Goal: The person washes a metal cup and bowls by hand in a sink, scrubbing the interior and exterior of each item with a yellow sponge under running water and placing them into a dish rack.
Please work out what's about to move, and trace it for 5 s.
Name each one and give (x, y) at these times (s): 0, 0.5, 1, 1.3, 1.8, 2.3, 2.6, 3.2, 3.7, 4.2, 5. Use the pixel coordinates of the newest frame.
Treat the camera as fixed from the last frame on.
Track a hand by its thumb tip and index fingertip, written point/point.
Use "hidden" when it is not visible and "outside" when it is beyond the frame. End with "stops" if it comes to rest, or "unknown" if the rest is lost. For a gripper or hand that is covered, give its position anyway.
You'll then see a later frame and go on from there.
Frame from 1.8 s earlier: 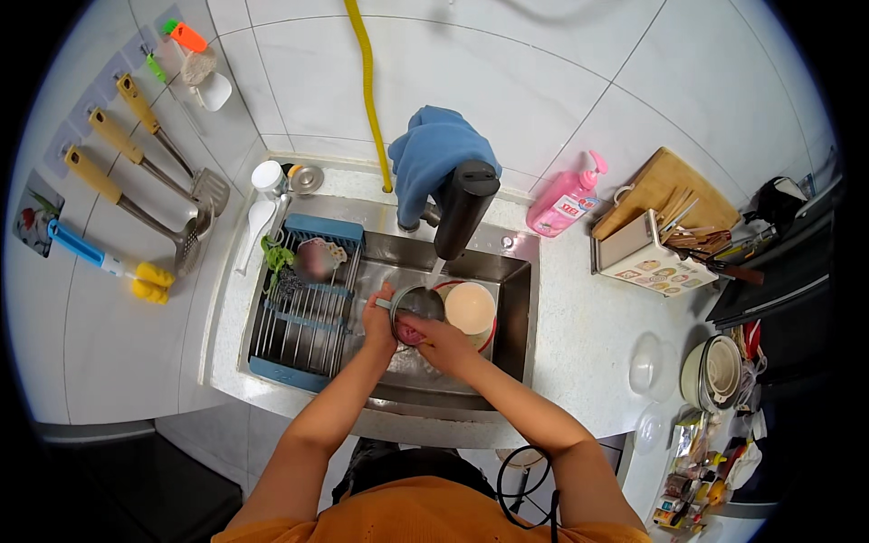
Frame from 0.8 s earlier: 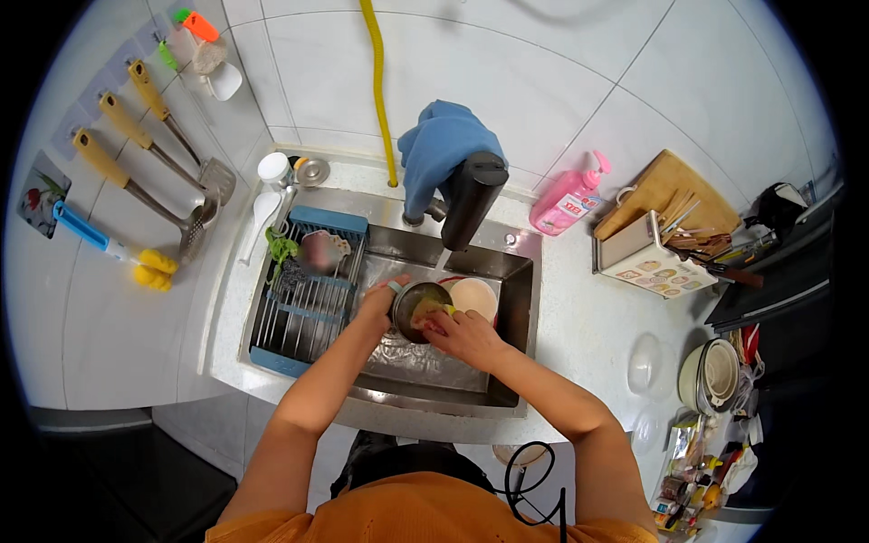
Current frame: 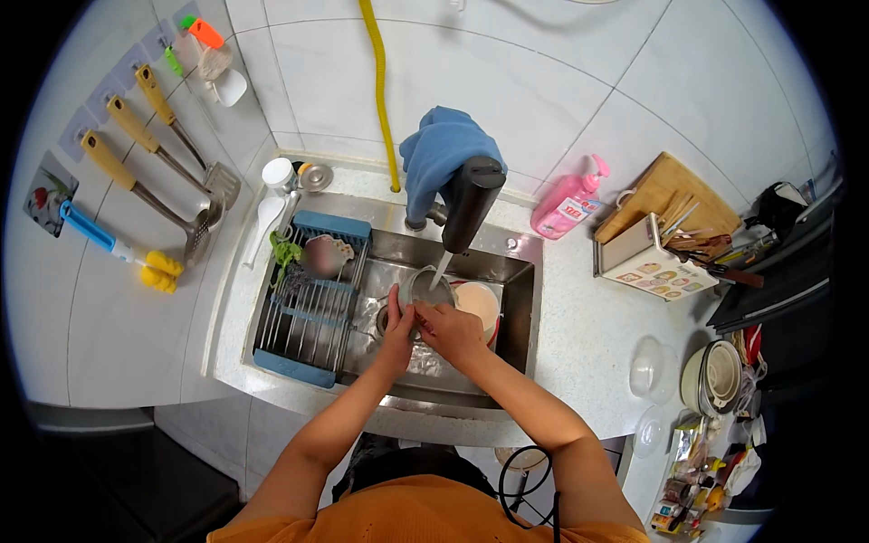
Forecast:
metal cup with pale blue exterior and handle: (429, 293) (428, 305) (434, 294) (442, 293) (433, 307) (428, 295) (435, 314) (443, 320) (425, 296) (433, 316) (432, 319)
yellow and pink sponge: (424, 314) (438, 312) (432, 306) (438, 307) (432, 313) (417, 311) (454, 306) (439, 296) (468, 298) (444, 298) (478, 284)
left hand: (408, 306)/(399, 288) (405, 300)/(408, 284) (400, 308)/(406, 285) (412, 306)/(413, 309) (408, 311)/(411, 324) (397, 302)/(408, 310) (404, 314)/(408, 325) (412, 320)/(410, 338) (421, 330)/(406, 330) (431, 347)/(418, 339) (411, 310)/(408, 329)
right hand: (425, 330)/(418, 305) (454, 334)/(426, 321) (438, 325)/(430, 313) (443, 324)/(439, 318) (438, 336)/(427, 318) (424, 319)/(414, 302) (464, 326)/(444, 317) (447, 318)/(432, 310) (472, 298)/(474, 287) (450, 299)/(452, 288) (485, 284)/(488, 275)

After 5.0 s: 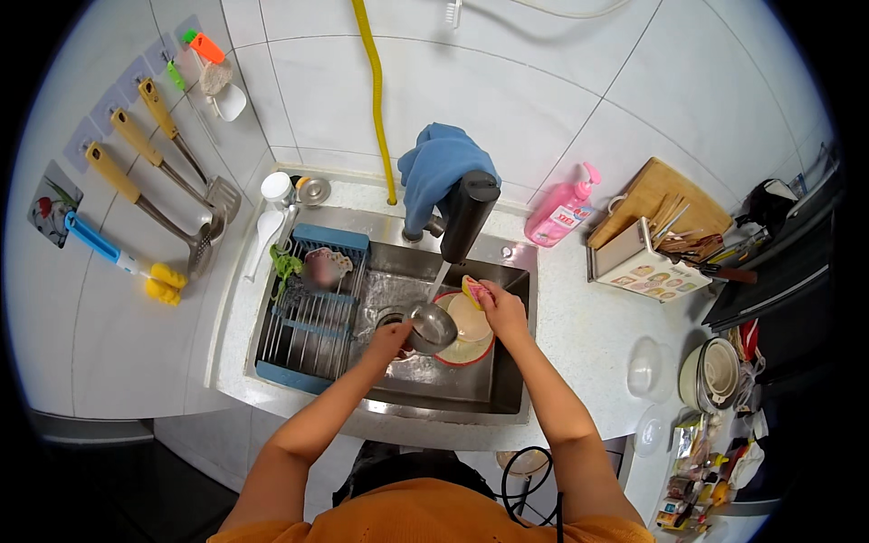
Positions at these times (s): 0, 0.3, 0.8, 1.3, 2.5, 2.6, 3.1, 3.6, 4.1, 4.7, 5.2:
metal cup with pale blue exterior and handle: (430, 327) (430, 312) (434, 293) (427, 323) (426, 322) (427, 325) (428, 314) (425, 320) (435, 328) (432, 320) (430, 312)
yellow and pink sponge: (474, 292) (465, 297) (420, 306) (446, 305) (436, 319) (426, 325) (431, 330) (438, 319) (446, 312) (447, 308) (452, 306)
left hand: (410, 319)/(407, 338) (398, 316)/(408, 333) (400, 319)/(407, 334) (398, 329)/(404, 341) (408, 333)/(407, 346) (407, 335)/(405, 347) (415, 340)/(408, 347) (424, 350)/(416, 351) (408, 332)/(414, 341) (415, 335)/(411, 345) (429, 341)/(419, 345)
right hand: (481, 292)/(484, 283) (476, 295)/(478, 285) (431, 330)/(426, 311) (451, 305)/(451, 292) (452, 329)/(446, 309) (446, 337)/(428, 324) (432, 336)/(432, 324) (445, 303)/(434, 308) (459, 334)/(446, 327) (463, 328)/(451, 318) (464, 293)/(455, 302)

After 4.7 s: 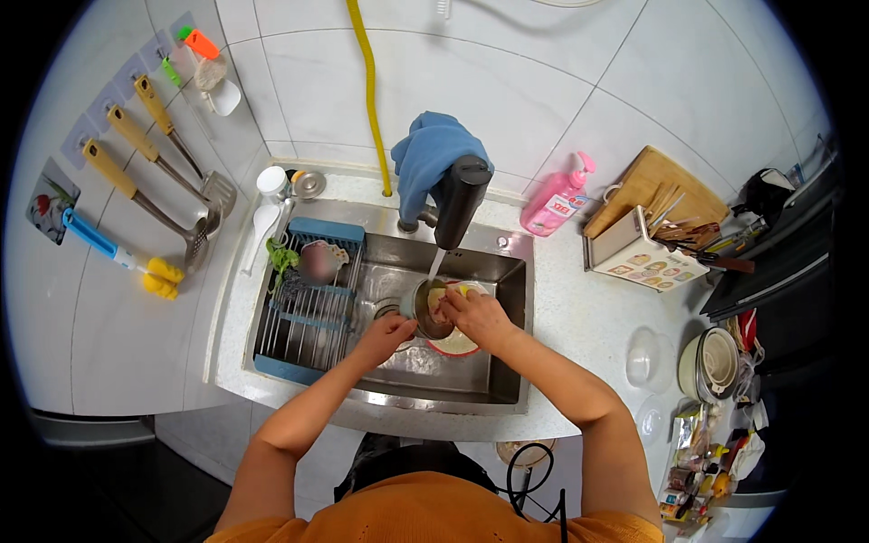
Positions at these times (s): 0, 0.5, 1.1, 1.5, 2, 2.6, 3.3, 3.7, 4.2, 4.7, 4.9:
metal cup with pale blue exterior and handle: (429, 311) (428, 303) (433, 313) (442, 324) (429, 310) (430, 320) (422, 332) (423, 305) (426, 294) (424, 299) (415, 298)
yellow and pink sponge: (444, 299) (449, 296) (445, 308) (443, 301) (447, 321) (434, 303) (454, 319) (469, 296) (430, 298) (433, 308) (455, 321)
left hand: (412, 326)/(409, 336) (427, 332)/(417, 336) (403, 315)/(411, 325) (411, 324)/(418, 333) (422, 337)/(416, 336) (429, 350)/(422, 338) (411, 343)/(404, 344) (390, 307)/(397, 323) (402, 305)/(407, 317) (397, 309)/(402, 318) (392, 315)/(388, 323)
right hand: (460, 319)/(448, 309) (461, 283)/(452, 292) (464, 325)/(445, 319) (462, 320)/(446, 315) (451, 304)/(442, 311) (440, 304)/(438, 289) (457, 310)/(456, 312) (479, 293)/(477, 289) (441, 320)/(436, 304) (447, 335)/(437, 320) (461, 330)/(459, 312)

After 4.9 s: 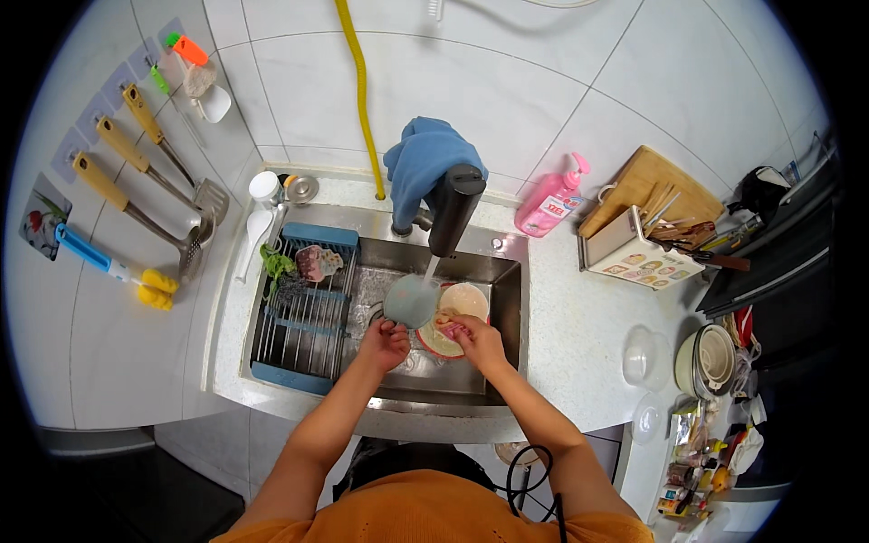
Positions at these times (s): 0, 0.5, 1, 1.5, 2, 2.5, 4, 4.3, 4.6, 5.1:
metal cup with pale blue exterior and handle: (410, 301) (416, 305) (422, 298) (390, 312) (302, 319) (421, 344) (544, 296) stops
yellow and pink sponge: (451, 324) (433, 337) (467, 340) (472, 335) (484, 349) (498, 363) (536, 392) (529, 386) (518, 378) (506, 372)
left hand: (387, 319)/(384, 327) (387, 312)/(394, 331) (409, 324)/(403, 320) (374, 342)/(373, 334) (288, 343)/(281, 340) (380, 358)/(386, 363) (464, 300)/(459, 295) (440, 311)/(426, 304) (436, 308)/(428, 309) (444, 305)/(440, 308)
right hand: (457, 333)/(454, 315) (444, 343)/(442, 327) (472, 346)/(471, 332) (481, 344)/(477, 329) (491, 349)/(490, 336) (511, 363)/(506, 355) (550, 403)/(544, 397) (548, 395)/(539, 391) (542, 383)/(532, 382) (533, 374)/(521, 371)

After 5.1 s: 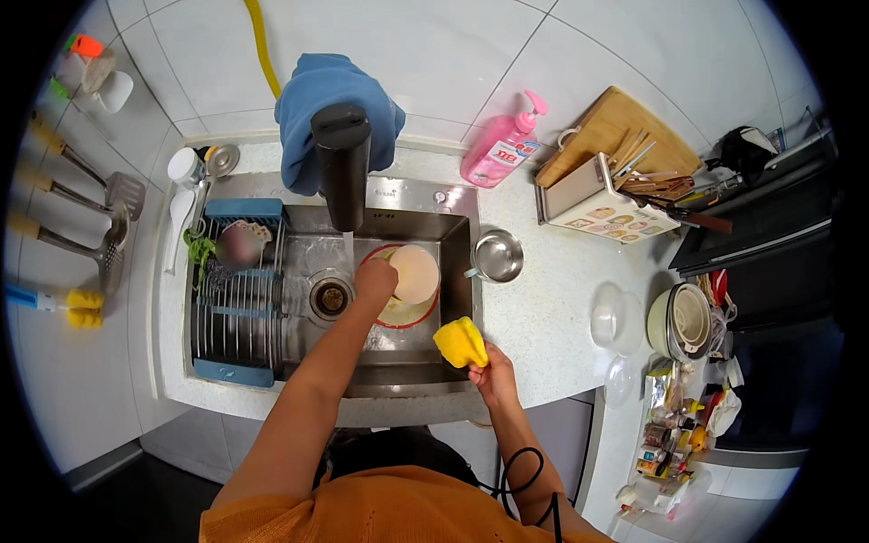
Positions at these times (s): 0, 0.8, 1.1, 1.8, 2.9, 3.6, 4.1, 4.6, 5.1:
yellow and pink sponge: (460, 342) (452, 343) (457, 334) (462, 316) (395, 273) (359, 277) (340, 291) (357, 284) (334, 302)
translucent peach plastic bowl: (413, 273) (405, 277) (410, 280) (367, 290) (340, 267) (333, 264) (339, 264) (334, 275) (336, 274)
left hand: (387, 270)/(384, 274) (379, 263)/(379, 258) (385, 271)/(384, 271) (351, 267)/(346, 259) (326, 263)/(327, 241) (321, 245)/(331, 235) (329, 245)/(325, 235) (322, 248)/(322, 235) (330, 253)/(327, 240)
right hand: (490, 343)/(477, 339) (481, 341)/(470, 339) (485, 333)/(475, 332) (488, 319)/(477, 320) (410, 273)/(400, 270) (382, 289)/(366, 266) (349, 309)/(332, 276) (365, 314)/(341, 291) (347, 316)/(323, 291)

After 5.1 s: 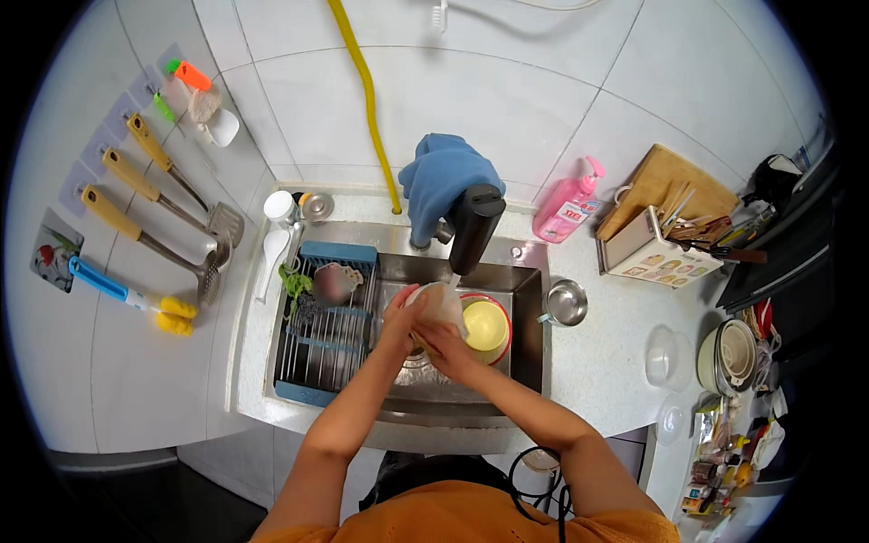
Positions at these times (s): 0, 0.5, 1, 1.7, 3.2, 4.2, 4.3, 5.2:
yellow and pink sponge: (424, 339) (426, 327) (441, 306) (429, 328) (436, 333) (449, 332) (448, 332) (434, 342)
left hand: (424, 296)/(420, 285) (420, 305)/(415, 294) (429, 297)/(424, 283) (422, 312)/(409, 295) (434, 312)/(424, 292) (428, 317)/(419, 301) stops
right hand: (434, 353)/(415, 329) (432, 341)/(417, 320) (447, 341)/(431, 325) (433, 338)/(422, 324) (445, 343)/(437, 328) (449, 346)/(438, 336) (451, 345)/(439, 336) (438, 352)/(432, 338)

